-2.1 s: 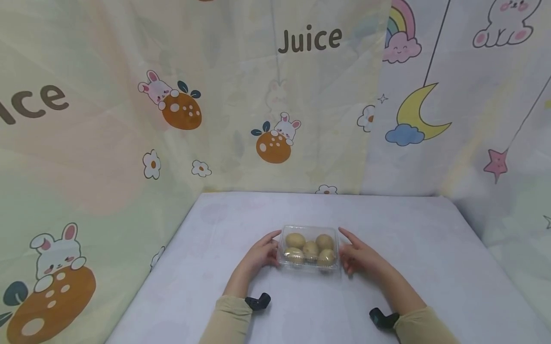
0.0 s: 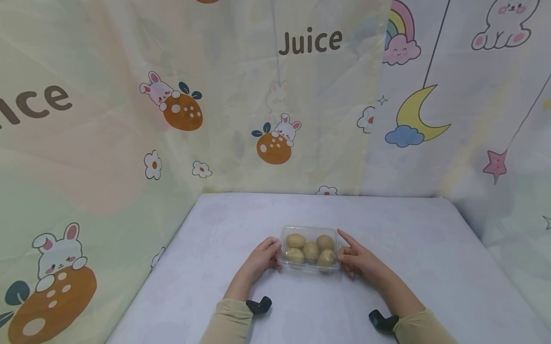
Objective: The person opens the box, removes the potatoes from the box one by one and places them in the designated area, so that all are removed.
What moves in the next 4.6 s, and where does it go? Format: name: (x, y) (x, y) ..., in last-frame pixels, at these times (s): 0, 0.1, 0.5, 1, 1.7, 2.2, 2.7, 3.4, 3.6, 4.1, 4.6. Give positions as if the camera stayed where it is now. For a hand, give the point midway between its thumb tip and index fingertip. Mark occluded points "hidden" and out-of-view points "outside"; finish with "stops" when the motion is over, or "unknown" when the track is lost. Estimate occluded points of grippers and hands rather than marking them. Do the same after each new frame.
clear plastic clamshell box: (310, 249) (310, 249) (310, 249) (310, 250) (310, 249) (309, 249) (309, 248) (310, 242) stops
right hand: (340, 245) (341, 245) (342, 247) (341, 248) (342, 242) (339, 247) (339, 241) (340, 224) (339, 220) (339, 215) (340, 210)

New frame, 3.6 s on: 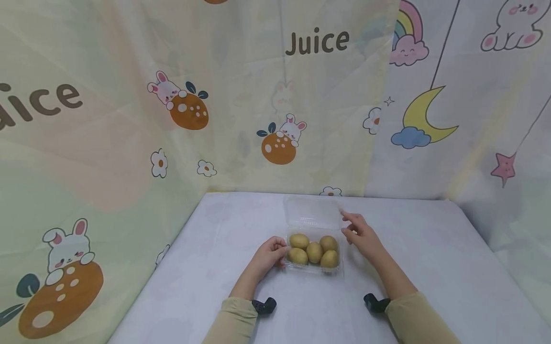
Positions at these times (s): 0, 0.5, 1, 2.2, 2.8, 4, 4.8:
right hand: (344, 221) (343, 216) (345, 211) (341, 217) (340, 219) (321, 240) (313, 248)

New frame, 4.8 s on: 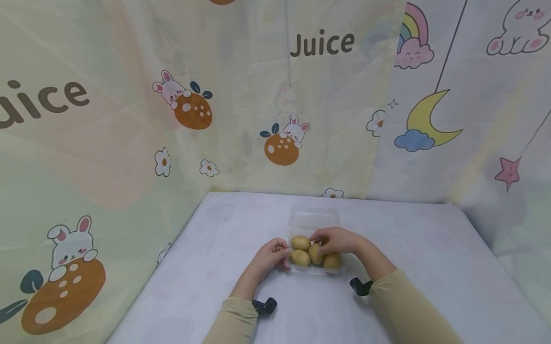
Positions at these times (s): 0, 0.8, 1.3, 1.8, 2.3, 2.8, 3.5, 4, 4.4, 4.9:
small yellow potato: (317, 253) (316, 253) (317, 249) (330, 241) (353, 237) (359, 240) stops
right hand: (315, 250) (316, 254) (317, 248) (333, 240) (357, 236) (364, 239) (364, 239) (365, 238) (366, 237) (364, 233)

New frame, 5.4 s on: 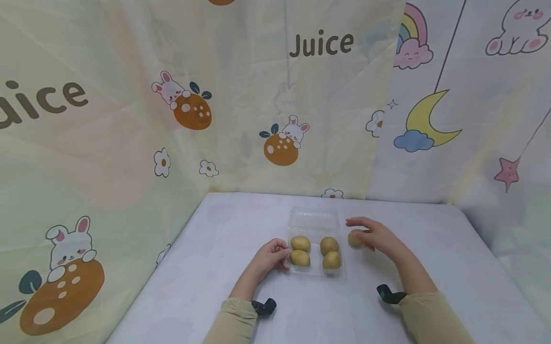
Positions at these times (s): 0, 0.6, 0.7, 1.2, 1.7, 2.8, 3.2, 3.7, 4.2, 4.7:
small brownish potato: (329, 246) (327, 246) (326, 246) (321, 246) stops
right hand: (351, 230) (336, 240) (334, 240) (327, 241) (328, 239) (319, 247) (319, 250) (319, 252) (318, 251) (319, 247)

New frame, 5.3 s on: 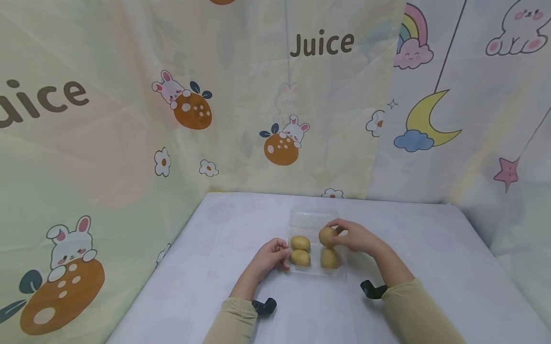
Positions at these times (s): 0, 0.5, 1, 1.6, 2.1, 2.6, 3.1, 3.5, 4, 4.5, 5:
small brownish potato: (328, 237) (344, 232) (362, 234) (375, 237) (377, 241) stops
right hand: (329, 236) (346, 230) (362, 231) (379, 233) (380, 238) (380, 243) (379, 244) (379, 245) (381, 246) (378, 233) (350, 234)

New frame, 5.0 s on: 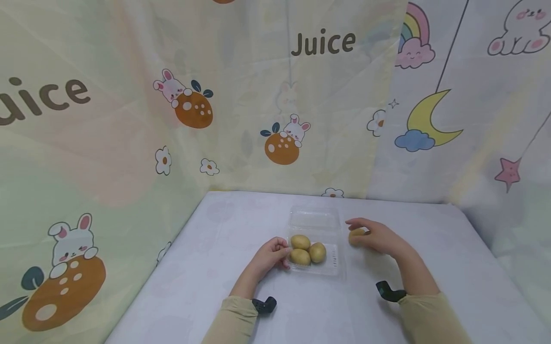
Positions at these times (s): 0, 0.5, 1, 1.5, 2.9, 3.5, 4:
small yellow potato: (318, 252) (318, 252) (318, 252) (317, 253) (322, 245) (334, 243) (353, 250)
right hand: (351, 233) (331, 240) (321, 246) (319, 249) (322, 244) (337, 244) (357, 250)

